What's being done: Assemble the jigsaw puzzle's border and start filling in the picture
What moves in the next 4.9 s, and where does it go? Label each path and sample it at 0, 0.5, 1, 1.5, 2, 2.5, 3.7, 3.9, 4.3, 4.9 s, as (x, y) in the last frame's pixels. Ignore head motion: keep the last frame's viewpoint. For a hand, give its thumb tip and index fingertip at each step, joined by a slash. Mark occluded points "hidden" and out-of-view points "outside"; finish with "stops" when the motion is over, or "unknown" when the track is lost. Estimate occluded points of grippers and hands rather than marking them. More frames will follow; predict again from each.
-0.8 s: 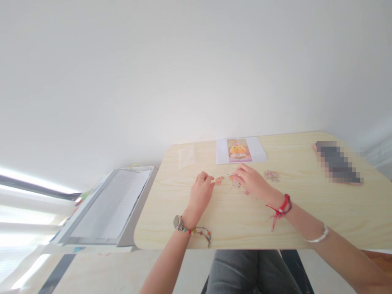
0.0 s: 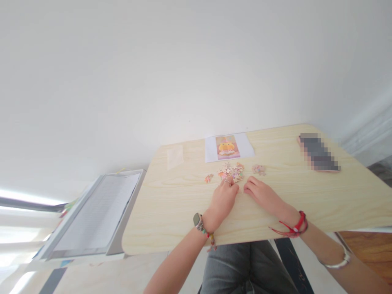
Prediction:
small orange jigsaw piece: hidden (243, 193) (243, 191) (243, 188) (214, 185) (207, 181) hidden hidden hidden hidden
small pink jigsaw piece: hidden hidden hidden hidden hidden hidden hidden (223, 195) (227, 192) (248, 187)
left hand: (234, 191)/(237, 194) (237, 190)/(239, 193) (237, 192)/(239, 193) (238, 187)/(239, 189) (209, 186)/(211, 186) (203, 184)/(205, 185) (219, 194)/(219, 196) (220, 197)/(220, 202) (222, 191)/(222, 202) (242, 189)/(243, 191)
right hand: (246, 190)/(245, 195) (249, 190)/(248, 195) (247, 190)/(246, 194) (249, 187)/(247, 191) (220, 180)/(221, 186) (212, 180)/(212, 182) (232, 192)/(228, 193) (226, 195)/(225, 199) (233, 191)/(229, 193) (255, 188)/(253, 192)

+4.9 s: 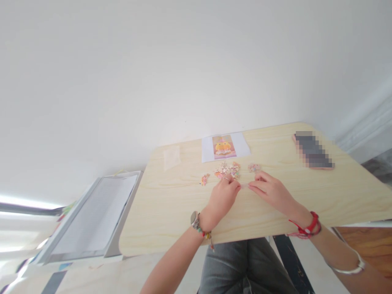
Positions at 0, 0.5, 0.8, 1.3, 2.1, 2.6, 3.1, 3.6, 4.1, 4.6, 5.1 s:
small pink jigsaw piece: (244, 186) (257, 169) hidden hidden hidden hidden hidden hidden hidden hidden hidden
small pink jigsaw piece: hidden hidden hidden (225, 186) (226, 189) (229, 191) (227, 190) (256, 169) hidden hidden hidden
left hand: (238, 188)/(240, 190) (248, 172)/(251, 173) (235, 180)/(236, 179) (217, 192)/(218, 188) (219, 191)/(221, 191) (223, 192)/(224, 193) (221, 191)/(222, 192) (248, 174)/(250, 175) (227, 184)/(229, 182) (221, 190)/(222, 189) (222, 189)/(224, 190)
right hand: (251, 187)/(249, 191) (262, 171)/(262, 175) (261, 178)/(258, 181) (233, 188)/(230, 189) (230, 188)/(229, 192) (233, 189)/(232, 194) (231, 189)/(231, 193) (260, 173)/(258, 176) (262, 180)/(255, 178) (235, 187)/(234, 189) (232, 188)/(231, 189)

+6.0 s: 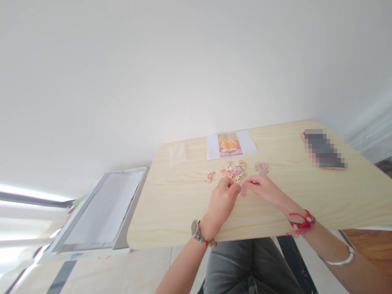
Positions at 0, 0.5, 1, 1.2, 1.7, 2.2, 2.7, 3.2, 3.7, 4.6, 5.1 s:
small pink jigsaw piece: (244, 186) (250, 184) (257, 171) hidden hidden hidden hidden hidden hidden hidden hidden
small pink jigsaw piece: (244, 193) (244, 193) (244, 193) (244, 193) (242, 192) (266, 175) hidden hidden hidden hidden hidden
small orange jigsaw piece: hidden hidden hidden hidden hidden hidden hidden hidden (236, 200) (220, 188) (203, 179)
left hand: (237, 190)/(239, 190) (245, 186)/(247, 185) (237, 187)/(240, 182) (233, 195)/(236, 190) (238, 194)/(239, 195) (258, 177)/(259, 177) (231, 185)/(232, 180) (230, 189)/(230, 186) (227, 187)/(229, 188) (215, 189)/(217, 190) (199, 181)/(201, 178)
right hand: (243, 184)/(242, 191) (255, 186)/(251, 184) (259, 172)/(256, 172) (257, 183)/(252, 182) (244, 193)/(245, 196) (267, 179)/(265, 179) (266, 177)/(261, 177) (241, 187)/(238, 188) (240, 187)/(239, 190) (225, 187)/(226, 190) (220, 175)/(220, 178)

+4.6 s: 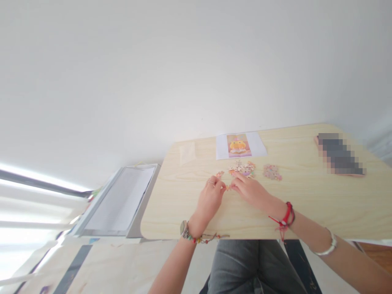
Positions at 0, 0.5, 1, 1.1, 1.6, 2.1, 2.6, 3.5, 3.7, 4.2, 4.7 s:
small orange jigsaw piece: (228, 188) (211, 178) hidden hidden hidden hidden hidden hidden hidden hidden hidden
small orange jigsaw piece: hidden hidden hidden hidden hidden (246, 191) (247, 190) (213, 181) (211, 182) hidden hidden
left hand: (222, 188)/(225, 189) (207, 179)/(209, 176) (233, 186)/(235, 183) (235, 187)/(237, 183) (234, 187)/(239, 182) (238, 188)/(245, 186) (244, 193)/(242, 193) (207, 184)/(209, 184) (207, 184)/(209, 181) (230, 184)/(231, 183) (232, 180)/(235, 180)
right hand: (233, 187)/(234, 190) (228, 175)/(228, 178) (252, 184)/(250, 183) (249, 185)/(250, 183) (250, 186)/(251, 188) (256, 191)/(254, 194) (251, 187)/(252, 192) (223, 180)/(219, 182) (231, 178)/(230, 181) (246, 182)/(245, 183) (249, 183)/(246, 182)

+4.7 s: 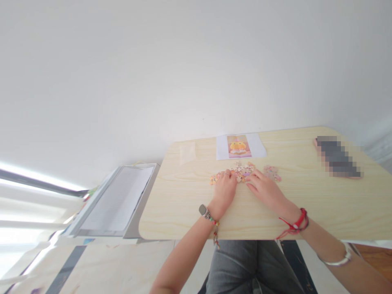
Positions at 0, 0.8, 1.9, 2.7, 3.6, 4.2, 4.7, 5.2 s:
small pink jigsaw piece: hidden (237, 188) (278, 174) hidden hidden hidden hidden hidden
small yellow-orange jigsaw piece: hidden hidden hidden (241, 180) (229, 184) (213, 181) stops
left hand: (232, 180)/(234, 181) (233, 190)/(232, 190) unknown
right hand: (249, 184)/(246, 183) (241, 186)/(240, 190) (285, 172)/(282, 176) (248, 183)/(248, 186) (236, 182)/(235, 185) (240, 175)/(240, 179) (251, 179)/(249, 182) (250, 183)/(248, 186)

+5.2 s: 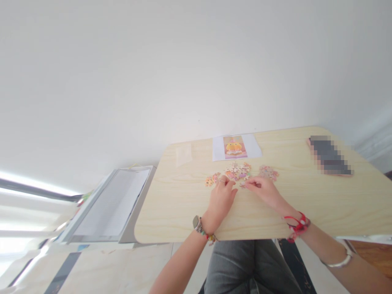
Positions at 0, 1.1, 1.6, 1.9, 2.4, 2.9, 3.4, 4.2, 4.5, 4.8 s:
small orange jigsaw piece: (242, 185) (235, 187) (205, 182) hidden hidden hidden hidden hidden hidden hidden
small pink jigsaw piece: hidden hidden hidden hidden hidden (231, 177) (235, 190) (271, 174) hidden hidden
left hand: (234, 190)/(235, 186) (230, 189)/(230, 190) (203, 185)/(204, 183) (220, 186)/(221, 183) (226, 178)/(227, 178) (224, 181)/(227, 182) (230, 190)/(230, 192) (253, 173)/(253, 173) (227, 183)/(228, 181) (229, 181)/(229, 179)
right hand: (247, 184)/(245, 186) (238, 183)/(238, 186) (223, 178)/(222, 180) (245, 178)/(243, 179) (240, 178)/(240, 178) (238, 180)/(237, 182) (239, 189)/(239, 193) (274, 174)/(271, 176) (255, 180)/(253, 183) (243, 176)/(242, 176)

